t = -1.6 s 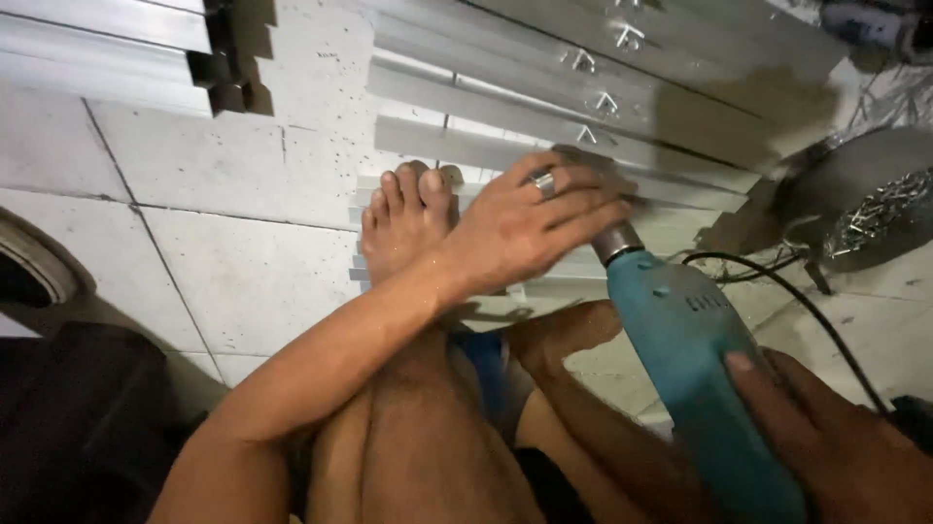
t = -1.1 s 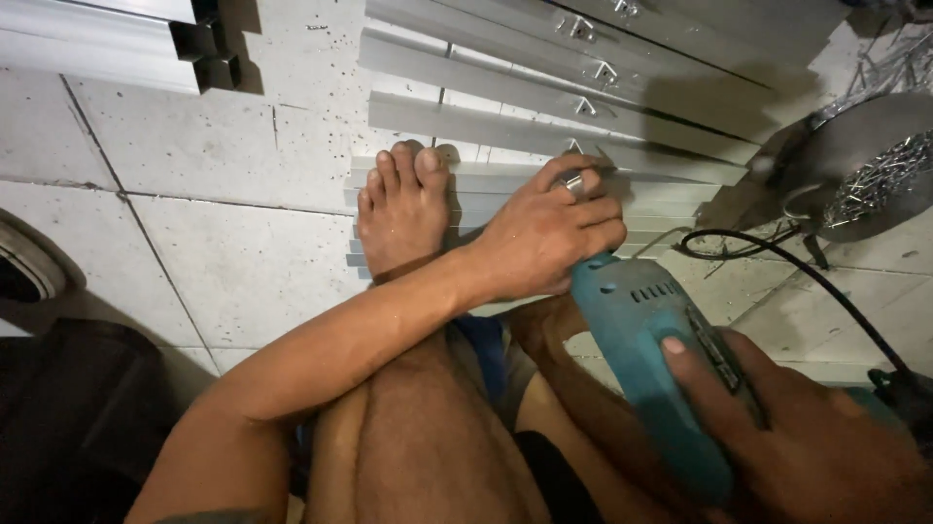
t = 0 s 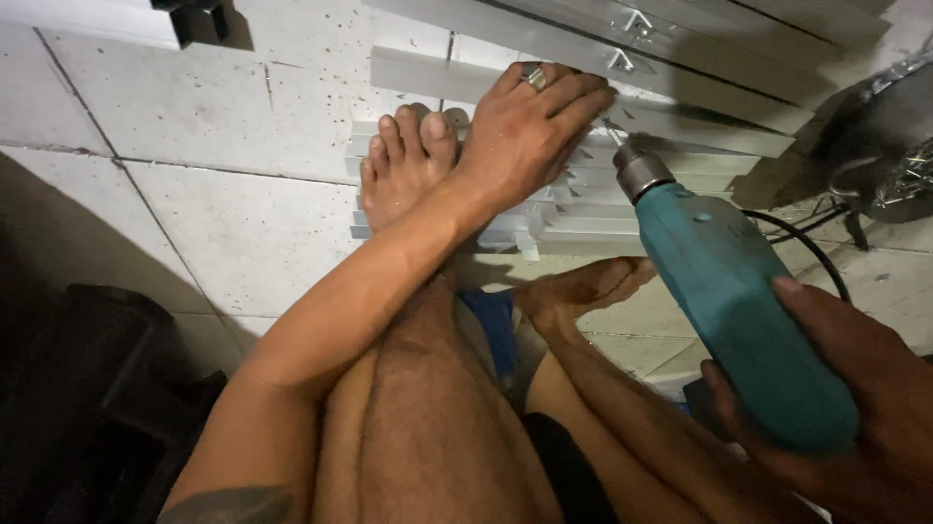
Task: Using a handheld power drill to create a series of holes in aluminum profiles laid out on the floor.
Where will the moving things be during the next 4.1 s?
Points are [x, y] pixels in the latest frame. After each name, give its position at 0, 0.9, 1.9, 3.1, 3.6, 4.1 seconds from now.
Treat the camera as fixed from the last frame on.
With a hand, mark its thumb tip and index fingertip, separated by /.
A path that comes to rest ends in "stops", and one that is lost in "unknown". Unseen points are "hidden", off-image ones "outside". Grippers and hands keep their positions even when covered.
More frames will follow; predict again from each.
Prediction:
teal power drill: [722, 291] [666, 294] [685, 299] [664, 290] [673, 290] [667, 279]
aluminum profile with bracket: [595, 111] [595, 107] [594, 105] [595, 102] [607, 93] [601, 88]
right hand: [727, 408]/[762, 280] [731, 353]/[678, 294] [696, 413]/[724, 292] [716, 364]/[676, 279] [750, 371]/[691, 277] [739, 333]/[677, 263]

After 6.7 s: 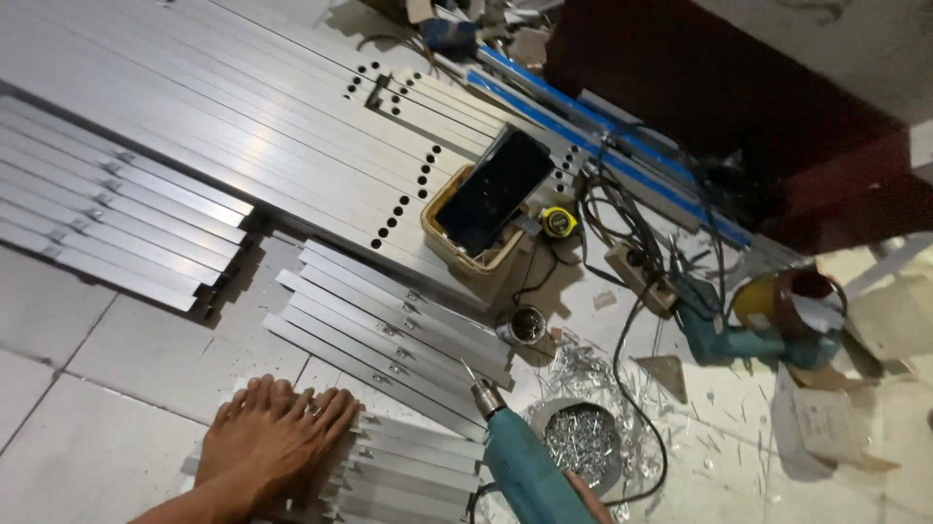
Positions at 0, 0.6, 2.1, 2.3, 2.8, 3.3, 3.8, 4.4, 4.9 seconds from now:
teal power drill: hidden hidden [334, 441] [338, 445] [352, 439] [339, 455] [329, 435] [326, 436] [367, 485]
aluminum profile with bracket: [382, 428] [382, 428] [329, 379] [329, 382] [326, 379] [326, 380] [330, 382] [330, 384] [336, 379]
left hand: [319, 451]/[355, 396] [307, 420]/[334, 388] [329, 388]/[341, 372] [328, 392]/[340, 376] [331, 387]/[338, 375] [331, 381]/[339, 375] stops

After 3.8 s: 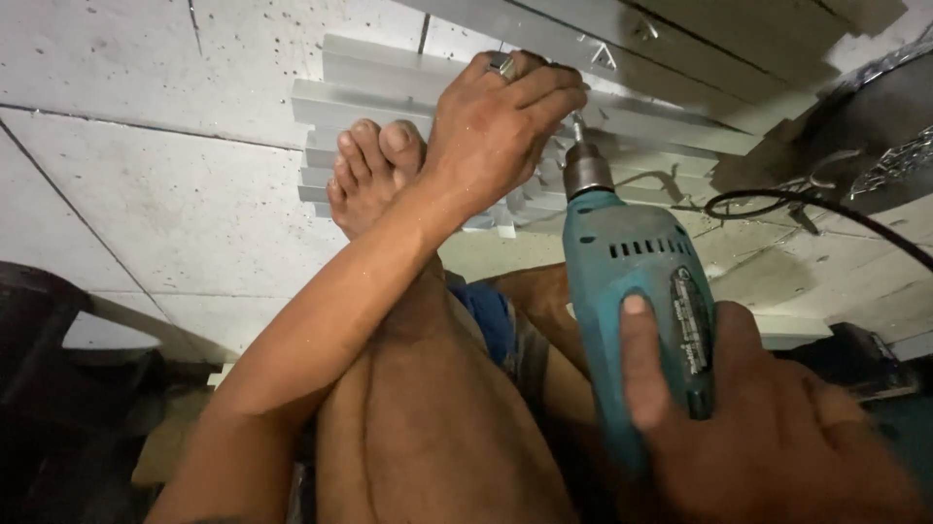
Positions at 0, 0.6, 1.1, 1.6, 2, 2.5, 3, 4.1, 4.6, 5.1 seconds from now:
teal power drill: [639, 298] [626, 291] [684, 329] [683, 396] [636, 356] [643, 346] [652, 330] [623, 392] [623, 384] [645, 341]
aluminum profile with bracket: [554, 105] [550, 103] [565, 94] [575, 71] stops
aluminum profile with bracket: [551, 143] [551, 143] [551, 143] [551, 143] [547, 117] [549, 122] [543, 127] [542, 130] [542, 130] [554, 118]
left hand: [562, 113]/[578, 92] [557, 106]/[577, 86] [569, 113]/[593, 84] [581, 104]/[586, 81] [563, 136]/[578, 102] [544, 143]/[569, 115] [535, 144]/[563, 116] [409, 140]/[395, 123] [597, 247]/[600, 251] [548, 135]/[561, 87]
right hand: [707, 370]/[642, 293] [677, 333]/[633, 286] [709, 412]/[728, 333] [738, 445]/[741, 422] [690, 410]/[696, 370] [623, 411]/[706, 358] [640, 434]/[698, 345] [645, 500]/[645, 393] [649, 492]/[642, 398] [653, 425]/[679, 343]

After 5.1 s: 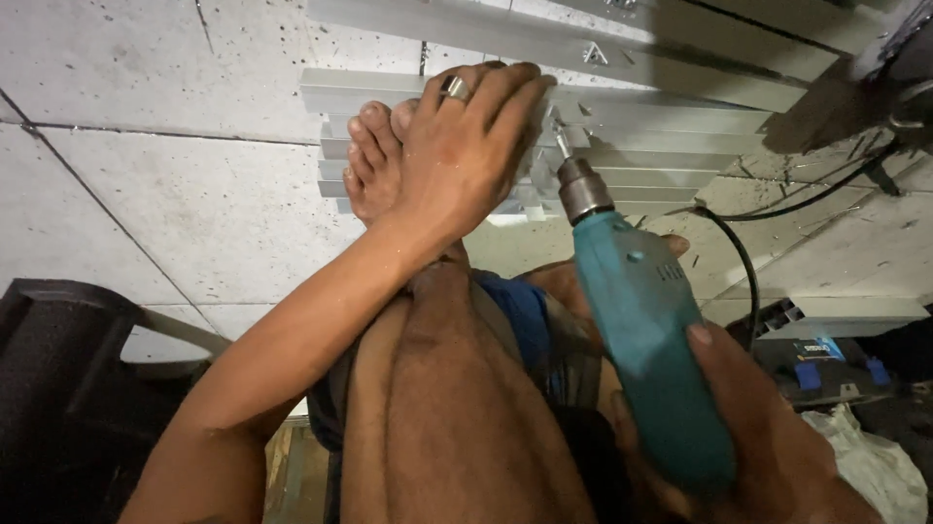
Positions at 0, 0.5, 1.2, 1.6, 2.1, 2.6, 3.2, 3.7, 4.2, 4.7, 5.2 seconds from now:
teal power drill: [644, 327] [640, 308] [632, 306] [607, 314] [609, 312] [608, 314] [603, 280] [640, 347] [629, 378] [642, 322] [638, 310]
aluminum profile with bracket: [539, 106] [535, 107] [529, 110] [523, 108] [522, 105] [522, 104] [530, 95] [538, 90] [561, 52] [548, 42] [548, 42]
aluminum profile with bracket: [542, 138] [542, 138] [542, 138] [542, 138] [542, 138] [542, 138] [542, 138] [542, 138] [542, 138] [553, 113] [545, 113]
left hand: [532, 123]/[539, 74] [529, 121]/[546, 87] [519, 128]/[546, 92] [517, 134]/[542, 94] [515, 128]/[541, 90] [514, 130]/[546, 88] [517, 122]/[548, 83] [527, 106]/[548, 68] [546, 64]/[546, 39] [542, 133]/[574, 103] [534, 129]/[562, 100]
right hand: [654, 412]/[678, 328] [633, 421]/[695, 313] [649, 440]/[676, 304] [666, 355]/[613, 311] [655, 360]/[616, 314] [644, 390]/[612, 317] [649, 314]/[625, 277] [723, 465]/[695, 373] [693, 480]/[669, 384] [659, 473]/[687, 326] [647, 456]/[679, 304]

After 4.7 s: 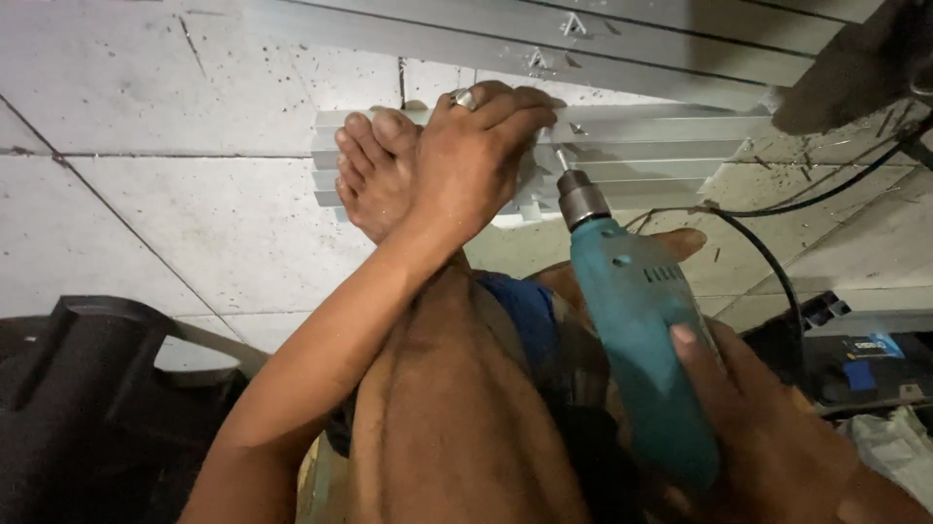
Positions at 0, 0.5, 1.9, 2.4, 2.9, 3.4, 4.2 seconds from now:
teal power drill: [641, 327] [635, 317] [616, 357] [636, 342] [644, 321] [668, 317] [589, 329]
left hand: [523, 146]/[550, 114] [516, 142]/[542, 112] [462, 169]/[451, 167] [536, 179]/[515, 111] [533, 195]/[530, 110] [547, 201]/[544, 107] [528, 189]/[535, 123]
right hand: [668, 483]/[682, 332] [652, 466]/[672, 309] [635, 489]/[648, 343] [655, 482]/[664, 327] [644, 432]/[655, 312] [694, 463]/[696, 313] [634, 363]/[586, 329]

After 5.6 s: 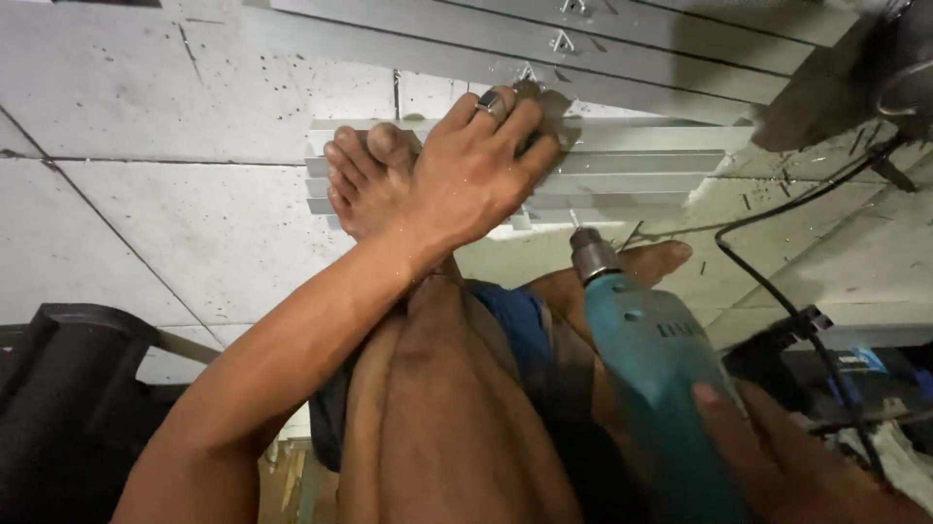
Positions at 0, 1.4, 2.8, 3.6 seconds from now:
teal power drill: [663, 386] [615, 409] [622, 343] [589, 344]
aluminum profile with bracket: [531, 127] [514, 110] stops
left hand: [542, 150]/[550, 125] [460, 197]/[455, 188] [486, 174]/[519, 146] [491, 177]/[515, 143]
right hand: [741, 481]/[702, 401] [692, 495]/[639, 411] [642, 464]/[655, 341] [626, 370]/[590, 339]

